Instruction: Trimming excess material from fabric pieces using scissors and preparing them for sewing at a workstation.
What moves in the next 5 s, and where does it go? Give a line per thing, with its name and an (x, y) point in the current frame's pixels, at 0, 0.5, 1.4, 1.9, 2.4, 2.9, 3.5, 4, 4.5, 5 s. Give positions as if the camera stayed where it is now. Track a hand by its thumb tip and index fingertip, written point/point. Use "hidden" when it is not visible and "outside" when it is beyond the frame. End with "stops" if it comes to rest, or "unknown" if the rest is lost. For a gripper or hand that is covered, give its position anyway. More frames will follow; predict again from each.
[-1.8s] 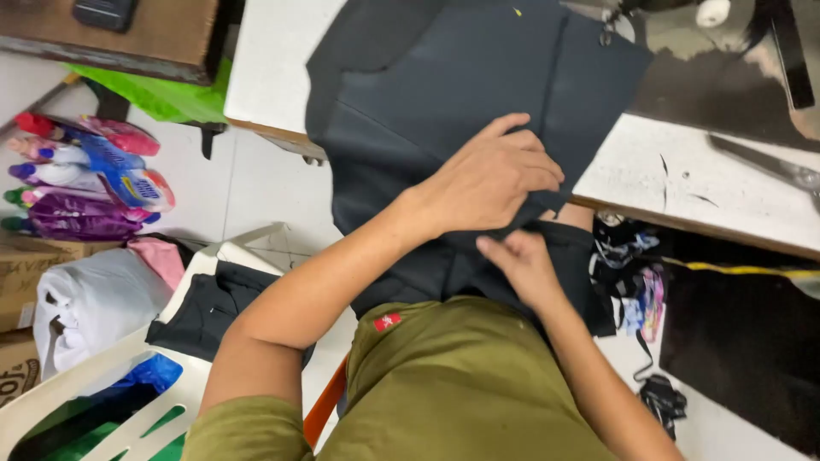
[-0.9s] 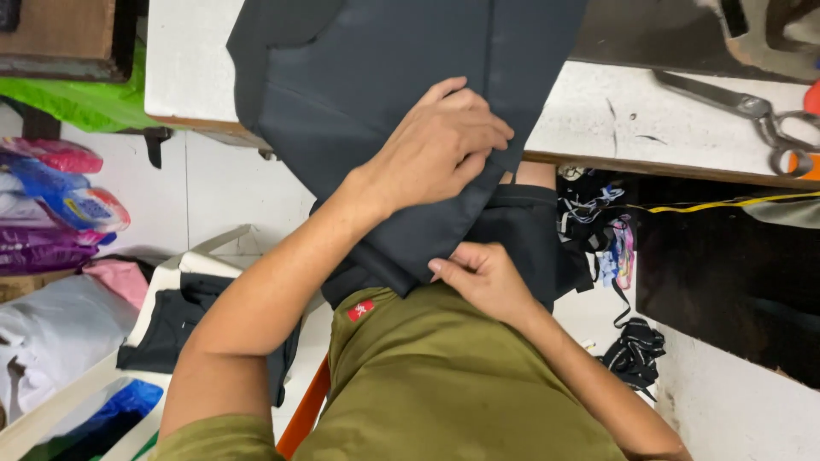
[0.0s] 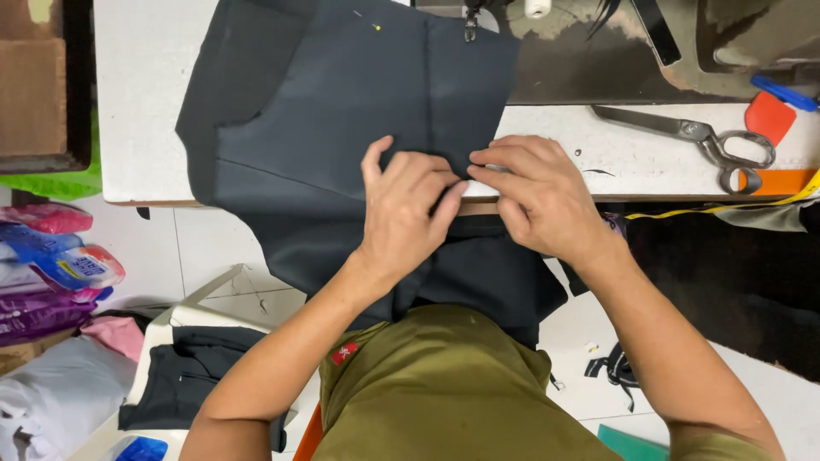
dark navy fabric panel with yellow pin: (352, 173) (351, 166) (343, 117) (341, 92) (331, 67) (325, 53) (327, 57) (324, 51) (306, 49) (237, 120)
large metal tailor's scissors: (692, 131) (692, 131) (692, 131) (692, 131) (692, 131) (692, 131) (692, 131) (692, 131) (692, 131) (613, 198)
left hand: (466, 183)/(457, 184) (463, 171)/(460, 133) (461, 134)/(455, 55) (459, 99)/(454, 18) (460, 65)/outside (462, 40)/outside (465, 32)/outside (464, 27)/outside (438, 23)/outside (341, 48)/outside
right hand: (508, 178)/(473, 175) (500, 179)/(472, 176) (497, 142)/(466, 130) (496, 113)/(466, 95) (503, 81)/(471, 60) (511, 72)/(493, 36) (788, 80)/(780, 57) unknown

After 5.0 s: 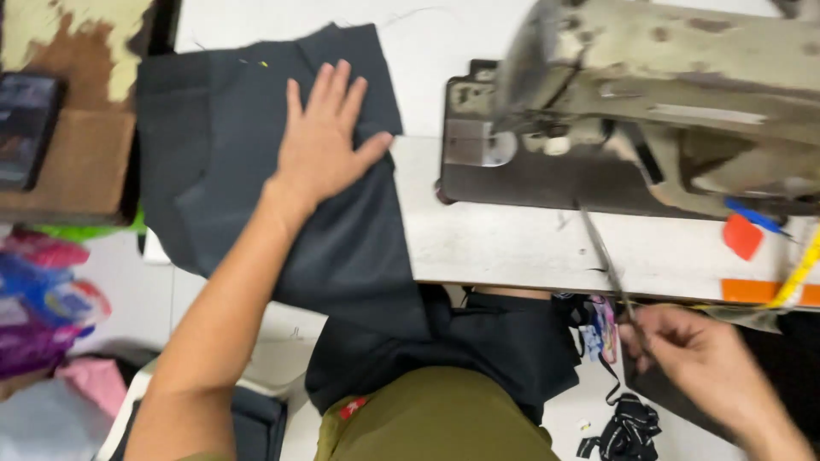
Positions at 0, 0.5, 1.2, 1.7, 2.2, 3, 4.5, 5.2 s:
dark navy fabric panel with yellow pin: (288, 192) (299, 219) (307, 232) (313, 240) (313, 243) (315, 248) (272, 193) (341, 215)
large metal tailor's scissors: (618, 284) (462, 265) (450, 281) (443, 271) (443, 265) (444, 261) (604, 365) (659, 218)
left hand: (388, 140)/(364, 80) (390, 178)/(362, 128) (399, 216)/(368, 150) (407, 237)/(377, 166) (413, 254)/(386, 178) (416, 266)/(391, 190) (370, 163)/(352, 97) (430, 194)/(429, 162)
right hand: (640, 337)/(632, 331) (474, 283)/(471, 306) (458, 330)/(474, 348) (449, 320)/(468, 341) (453, 314)/(464, 334) (438, 309)/(471, 328) (634, 416)/(605, 435) (632, 263)/(668, 287)

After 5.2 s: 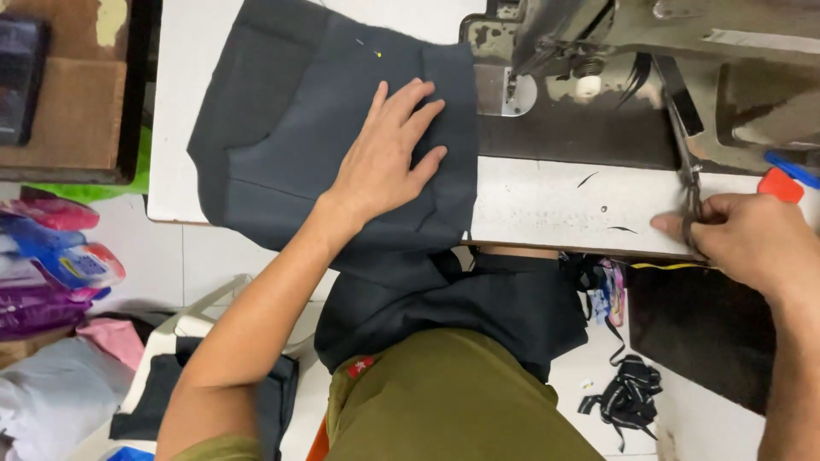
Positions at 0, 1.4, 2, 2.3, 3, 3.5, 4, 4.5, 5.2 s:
dark navy fabric panel with yellow pin: (346, 166) (376, 154) (377, 146) (374, 142) (371, 140) (305, 178) (295, 181) (298, 165) (288, 174)
large metal tailor's scissors: (689, 173) (582, 280) (535, 242) (535, 236) (661, 210) (685, 157) stops
left hand: (442, 144)/(443, 108) (471, 213)/(470, 214) (471, 214)/(471, 212) (465, 208)/(467, 210) (447, 175)/(458, 167) (375, 147)/(374, 129) (406, 179)/(404, 115) (418, 179)/(395, 94) (428, 207)/(404, 106)
right hand: (655, 222)/(691, 247) (614, 325)/(625, 340) (562, 297)/(606, 282) (557, 287)/(612, 266) (640, 256)/(693, 284) (617, 187)/(626, 170) (398, 159)/(398, 150) (407, 125)/(416, 112) (409, 180)/(406, 143)

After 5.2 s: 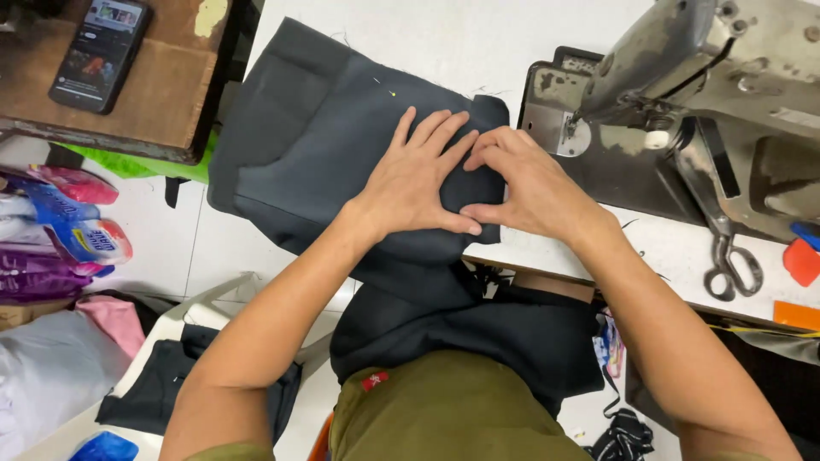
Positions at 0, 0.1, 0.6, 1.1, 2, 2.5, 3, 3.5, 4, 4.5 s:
dark navy fabric panel with yellow pin: (359, 186) (363, 187) (425, 205) (444, 203) (457, 186) (459, 186) (460, 192) (467, 183) (469, 161) (470, 148)
left hand: (485, 232)/(473, 140) (485, 238)/(473, 138) (531, 250)/(538, 185) (554, 255)/(560, 178) (566, 217)/(576, 157) (569, 214)/(577, 155) (563, 246)/(570, 191) (554, 247)/(562, 175) (559, 226)/(566, 155) (562, 200)/(567, 131)
right hand: (470, 206)/(473, 172) (472, 190)/(473, 163) (571, 151)/(595, 140) (601, 136)/(613, 127) (557, 190)/(581, 140) (626, 137)/(621, 116) (559, 221)/(570, 188) (548, 258)/(558, 218) (553, 234)/(565, 198) (559, 207)/(570, 172)

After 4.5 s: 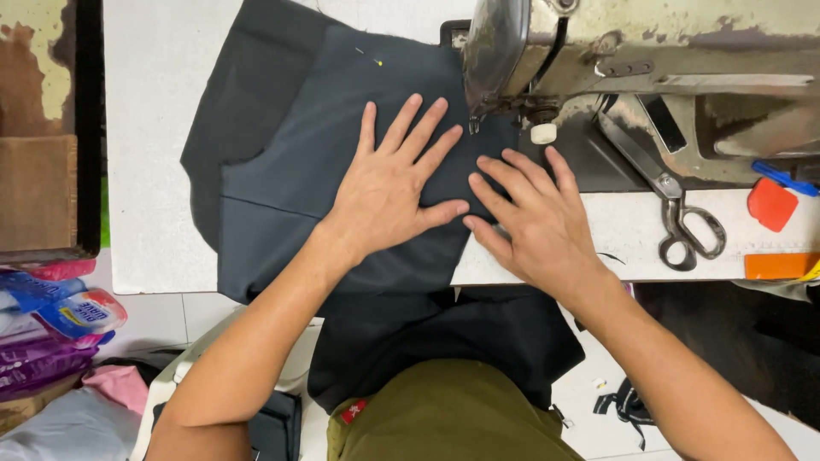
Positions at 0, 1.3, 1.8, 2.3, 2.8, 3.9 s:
dark navy fabric panel with yellow pin: (352, 179) (334, 182) (331, 182) (335, 176) (337, 171) (337, 149)
left hand: (469, 212)/(460, 131) (444, 213)/(447, 198) (439, 212)/(444, 195) (443, 229)/(454, 204) (446, 217)/(465, 191) (445, 176)/(467, 149)
right hand: (467, 222)/(470, 179) (486, 202)/(469, 186) (468, 191)/(468, 188) (481, 222)/(471, 205) (484, 213)/(465, 186) (641, 186)/(660, 149)

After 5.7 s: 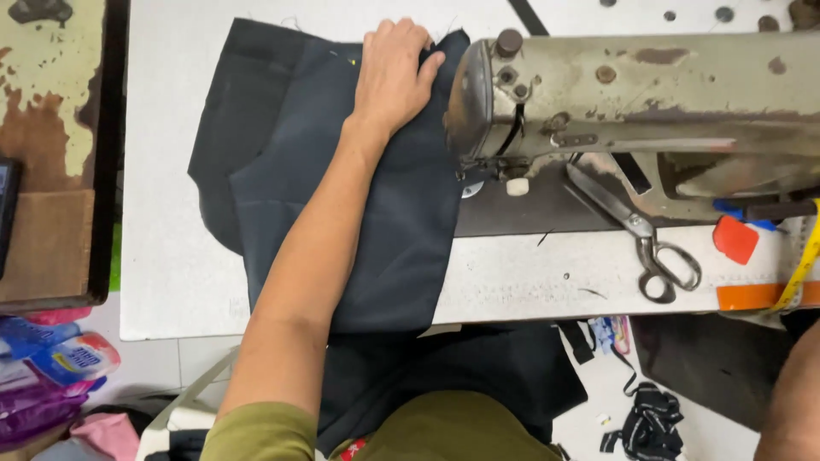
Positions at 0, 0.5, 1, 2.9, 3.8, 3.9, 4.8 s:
dark navy fabric panel with yellow pin: (340, 192) (236, 226) (270, 220) (219, 235) (336, 234) (338, 241) (353, 248)
left hand: (441, 54)/(424, 59) (240, 68)/(240, 76) (256, 66)/(253, 78) unknown

